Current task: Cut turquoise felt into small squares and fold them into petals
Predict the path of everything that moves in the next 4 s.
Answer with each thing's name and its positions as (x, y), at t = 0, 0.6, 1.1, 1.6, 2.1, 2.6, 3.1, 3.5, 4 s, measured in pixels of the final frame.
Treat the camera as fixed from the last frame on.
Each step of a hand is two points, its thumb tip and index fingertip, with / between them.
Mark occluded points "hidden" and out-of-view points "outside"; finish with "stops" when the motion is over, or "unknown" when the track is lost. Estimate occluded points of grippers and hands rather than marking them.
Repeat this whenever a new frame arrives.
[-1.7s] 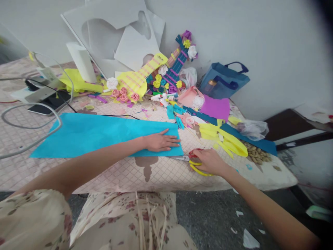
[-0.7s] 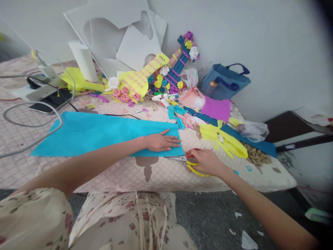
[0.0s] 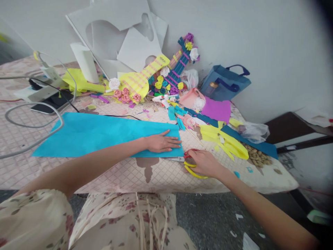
scissors with yellow and red handles: (186, 161) (186, 161) (184, 161) (181, 161) (180, 161) (176, 160) (176, 161) (172, 160) (172, 161)
right hand: (187, 167)/(189, 158) (185, 167)/(188, 157) (185, 167)/(187, 158) (180, 168)/(183, 157) (180, 166)/(183, 157) (175, 166)/(179, 157) (176, 167)/(179, 157) (170, 169)/(175, 157) (171, 169)/(175, 157)

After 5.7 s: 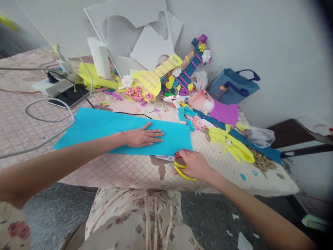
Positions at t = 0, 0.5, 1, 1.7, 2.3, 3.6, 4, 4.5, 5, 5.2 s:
turquoise felt sheet: (125, 130) (125, 130) (125, 129) (125, 129) (125, 130) (126, 130) (125, 131) (125, 130) (133, 136) (136, 137)
scissors with yellow and red handles: (177, 160) (176, 161) (173, 160) (171, 160) (167, 160) (162, 159) (158, 158) (173, 166) (190, 125) (185, 123)
left hand: (153, 145)/(165, 142) (153, 145)/(164, 142) (149, 143)/(161, 140) (149, 144)/(161, 140) (149, 144)/(161, 140) (149, 144)/(160, 140) (149, 144)/(160, 140) (149, 142)/(160, 137) (132, 116)/(135, 113) (132, 116)/(134, 115)
right hand: (175, 167)/(179, 156) (175, 167)/(178, 157) (171, 167)/(175, 155) (169, 167)/(173, 155) (165, 166)/(169, 155) (159, 166)/(165, 154) (156, 165)/(162, 154) (172, 172)/(174, 161) (188, 129)/(189, 124) (185, 125)/(184, 121)

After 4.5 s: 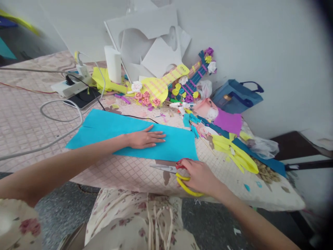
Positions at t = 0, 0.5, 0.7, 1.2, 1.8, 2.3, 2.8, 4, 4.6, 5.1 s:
turquoise felt sheet: (134, 133) (139, 139) (142, 140) (142, 142) (162, 142) (167, 140) hidden (167, 142) stops
scissors with yellow and red handles: (178, 172) (195, 132) (190, 129) (193, 130) (206, 127) (203, 134) (199, 152) (197, 167) (197, 163) (199, 167)
left hand: (156, 146)/(167, 142) (140, 120)/(143, 117) (140, 120)/(142, 119) (142, 123)/(146, 119) (144, 143)/(148, 138) (140, 153)/(148, 154) unknown
right hand: (177, 178)/(179, 166) (193, 135)/(194, 130) (190, 131)/(189, 127) (192, 132)/(193, 127) (204, 130)/(205, 126) (201, 136)/(202, 132) (195, 157)/(196, 147) (199, 175)/(198, 165) (200, 169)/(197, 161) (200, 174)/(199, 165)

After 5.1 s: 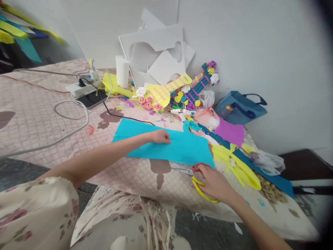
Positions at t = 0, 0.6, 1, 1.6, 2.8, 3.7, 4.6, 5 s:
scissors with yellow and red handles: (195, 174) (194, 173) (194, 173) (186, 168) (186, 170) (186, 171) (184, 168) (184, 167)
left hand: (171, 142)/(166, 144) (171, 143)/(166, 143) (171, 142)/(167, 144) (171, 142)/(168, 143) (158, 159)/(171, 155) (155, 165)/(169, 156) (161, 157)/(173, 155) (161, 157)/(173, 155)
right hand: (195, 181)/(195, 173) (195, 180)/(195, 172) (195, 179)/(195, 171) (187, 175)/(187, 167) (186, 175)/(188, 167) (186, 175)/(188, 167) (185, 172)/(185, 163) (185, 172)/(186, 163)

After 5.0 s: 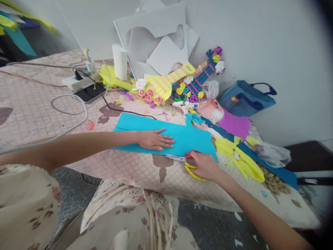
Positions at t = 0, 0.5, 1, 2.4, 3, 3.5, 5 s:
scissors with yellow and red handles: (187, 161) (183, 161) (184, 161) (177, 160) (177, 160) (173, 159) (169, 160)
left hand: (163, 151)/(175, 149) (163, 151)/(175, 149) (163, 151)/(174, 149) (162, 151)/(175, 149) (163, 149)/(175, 146) (147, 144)/(159, 140) (144, 142)/(155, 140)
right hand: (188, 166)/(189, 157) (184, 165)/(185, 157) (183, 166)/(186, 158) (176, 165)/(179, 156) (176, 165)/(180, 156) (173, 164)/(176, 155) (168, 164)/(173, 156)

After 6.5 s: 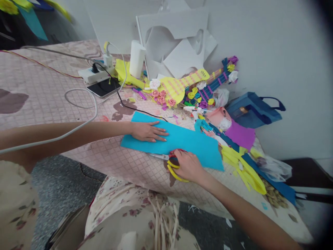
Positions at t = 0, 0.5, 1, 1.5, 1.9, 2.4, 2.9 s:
scissors with yellow and red handles: (170, 160) (170, 160) (167, 160) (164, 158) (162, 158) (157, 156) (156, 156)
right hand: (169, 164)/(175, 157) (169, 165)/(174, 157) (166, 165)/(171, 156) (163, 164)/(168, 155) (162, 163)/(167, 155) (157, 161)/(162, 153) (156, 161)/(161, 153)

